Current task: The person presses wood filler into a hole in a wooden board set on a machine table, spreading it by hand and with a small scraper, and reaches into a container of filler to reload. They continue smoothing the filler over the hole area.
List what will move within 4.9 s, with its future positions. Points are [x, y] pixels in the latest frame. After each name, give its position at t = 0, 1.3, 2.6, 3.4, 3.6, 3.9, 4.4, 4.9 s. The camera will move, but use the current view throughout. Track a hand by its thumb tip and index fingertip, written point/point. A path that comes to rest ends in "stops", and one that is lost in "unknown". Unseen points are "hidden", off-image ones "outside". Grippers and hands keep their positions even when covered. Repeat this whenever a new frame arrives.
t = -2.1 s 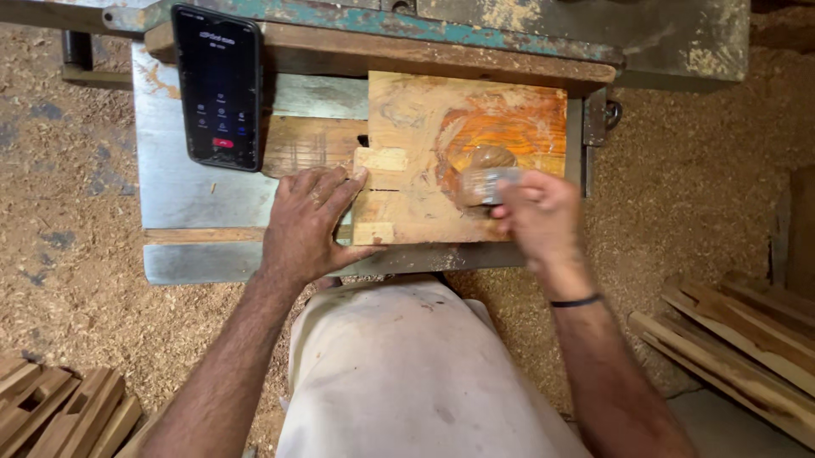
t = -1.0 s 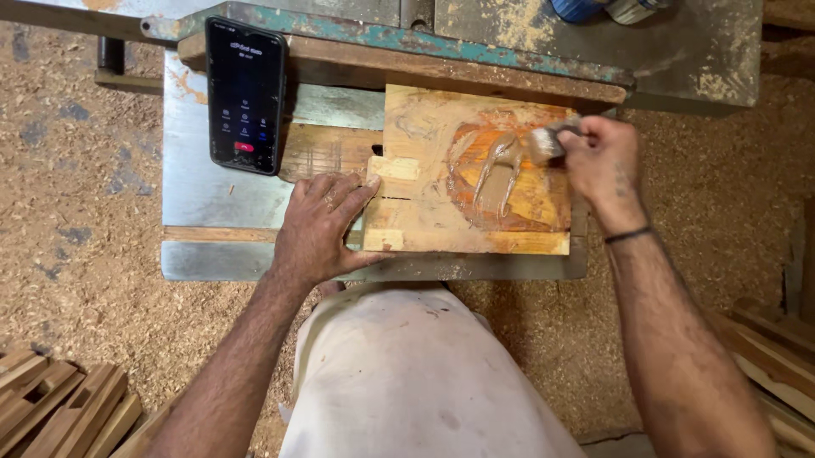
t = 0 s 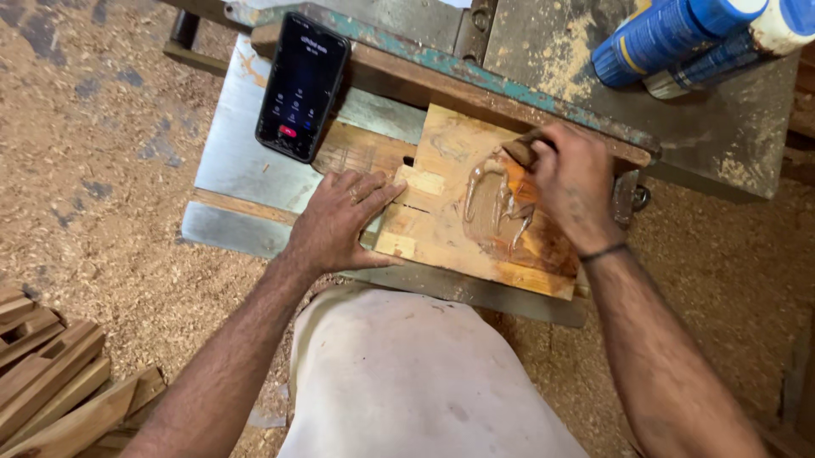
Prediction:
small metal scraper: [525, 149] [527, 224] [475, 192] [467, 217] [451, 241] [508, 239] [497, 253] [535, 209]
right hand: [538, 142]/[535, 142] [562, 239]/[538, 220] [482, 195]/[477, 189] [483, 221]/[461, 204] [468, 248]/[445, 241] [521, 247]/[495, 235] [512, 263]/[484, 252] [547, 210]/[546, 204]

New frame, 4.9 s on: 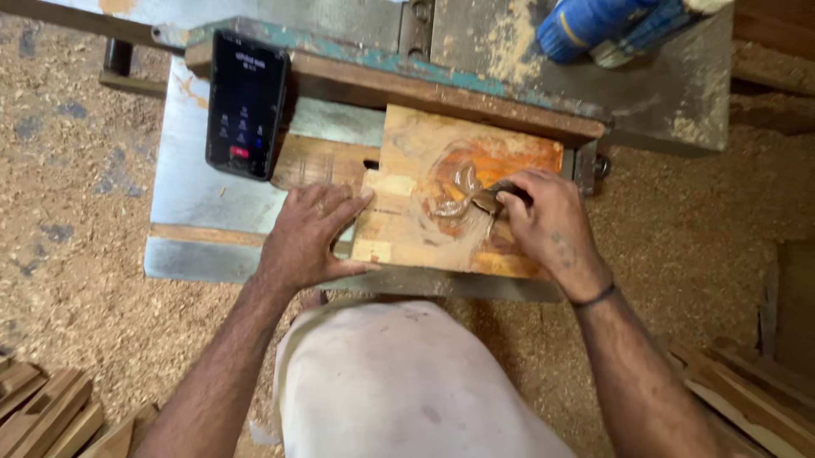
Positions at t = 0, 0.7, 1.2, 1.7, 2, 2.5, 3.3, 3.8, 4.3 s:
small metal scraper: [494, 198] [508, 191] [515, 221] [493, 283] [539, 262] [556, 299] [516, 255] [468, 217] [491, 187]
left hand: [372, 272]/[367, 195] [364, 269]/[357, 198] [375, 266]/[368, 196] [365, 274]/[361, 203] [376, 285]/[364, 211] [373, 286]/[365, 216] [360, 265]/[359, 193] [367, 267]/[351, 179] [372, 266]/[356, 184]
right hand: [506, 198]/[504, 192] [519, 197]/[521, 189] [527, 246]/[526, 223] [505, 311]/[495, 291] [552, 271]/[551, 271] [562, 309]/[566, 312] [523, 262]/[528, 270] [470, 221]/[477, 232] [503, 187]/[505, 196]

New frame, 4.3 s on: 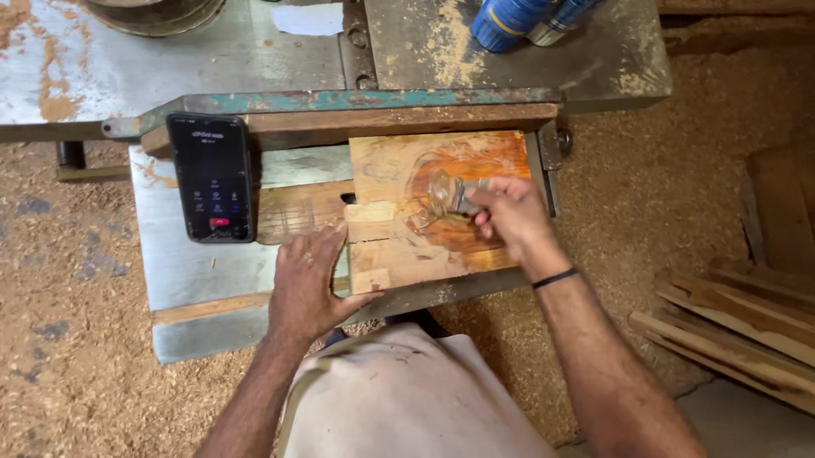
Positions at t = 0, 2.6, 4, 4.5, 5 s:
small metal scraper: [467, 196] hidden [513, 195] [446, 178] [452, 219]
left hand: [376, 300]/[341, 227] outside [407, 192]/[387, 143] [391, 297]/[363, 208] [394, 300]/[348, 204]

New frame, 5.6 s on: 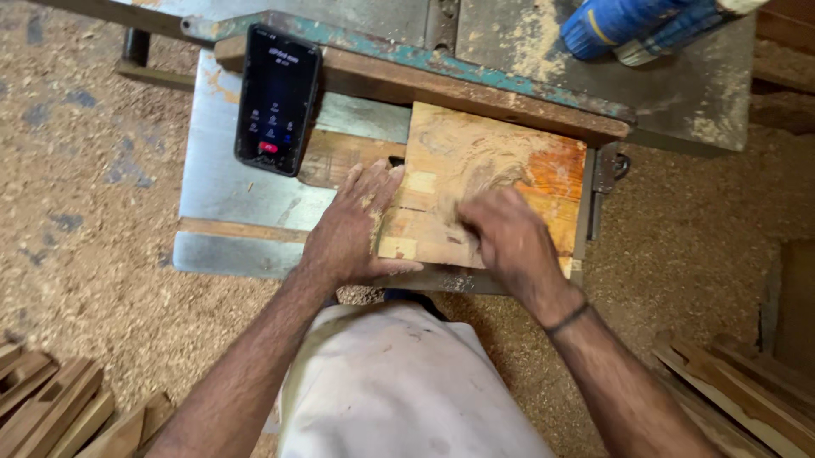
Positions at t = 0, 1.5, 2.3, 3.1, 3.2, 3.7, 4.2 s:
small metal scraper: [463, 216] [488, 211] [508, 209] [519, 198] [519, 189] [505, 199] [518, 218]
right hand: [481, 212]/[473, 210] [517, 194]/[503, 194] [522, 179]/[503, 185] [526, 204]/[511, 211] [538, 203]/[523, 206] [529, 225]/[520, 219] [530, 237]/[519, 217]

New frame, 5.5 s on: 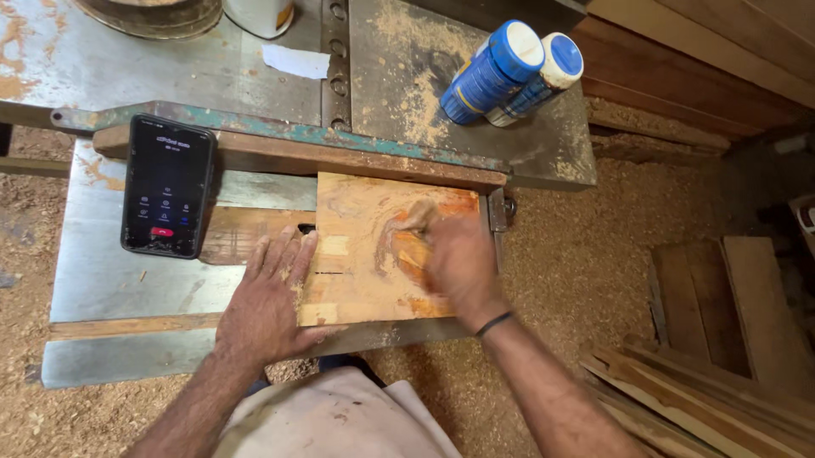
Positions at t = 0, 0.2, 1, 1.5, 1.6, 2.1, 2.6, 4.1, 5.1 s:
small metal scraper: [424, 226] [417, 295] [396, 271] [405, 228] [402, 232] [454, 239] [416, 229] [449, 228] [465, 253]
left hand: [342, 331]/[314, 229] [338, 332]/[306, 233] [331, 332]/[304, 234] [331, 335]/[304, 236] [328, 336]/[302, 237] [329, 337]/[301, 239] [336, 336]/[308, 235] [338, 329]/[310, 230] [336, 332]/[308, 236]
right hand: [444, 224]/[439, 240] [431, 287]/[430, 289] [407, 290]/[398, 277] [413, 220]/[426, 233] [417, 222]/[423, 231] [468, 245]/[464, 250] [427, 222]/[430, 227] [459, 232]/[455, 234] [473, 254]/[472, 257]

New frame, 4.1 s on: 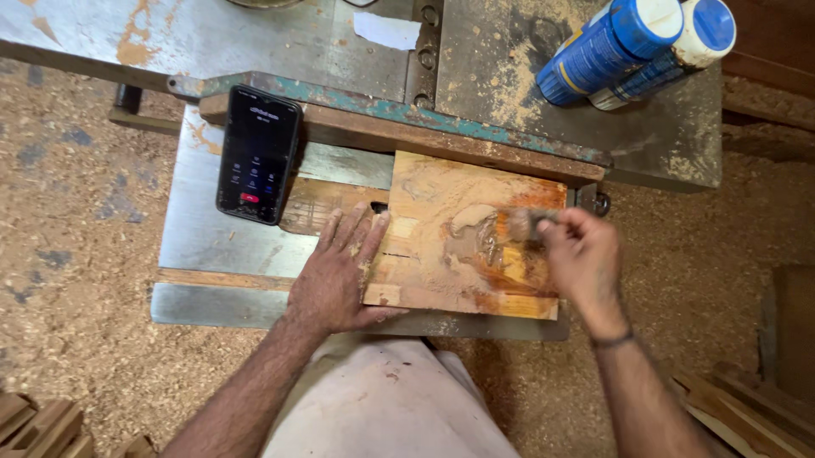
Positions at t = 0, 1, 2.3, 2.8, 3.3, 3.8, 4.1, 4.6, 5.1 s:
small metal scraper: [528, 225] [543, 255] [517, 257] [504, 209] [475, 225] [530, 213] [445, 210] [471, 268] [458, 290]
right hand: [540, 232]/[535, 233] [552, 258]/[551, 262] [539, 265]/[531, 275] [523, 212]/[524, 215] [495, 211]/[487, 208] [545, 222]/[531, 222] [459, 206]/[453, 208] [486, 273]/[471, 255] [488, 285]/[479, 278]

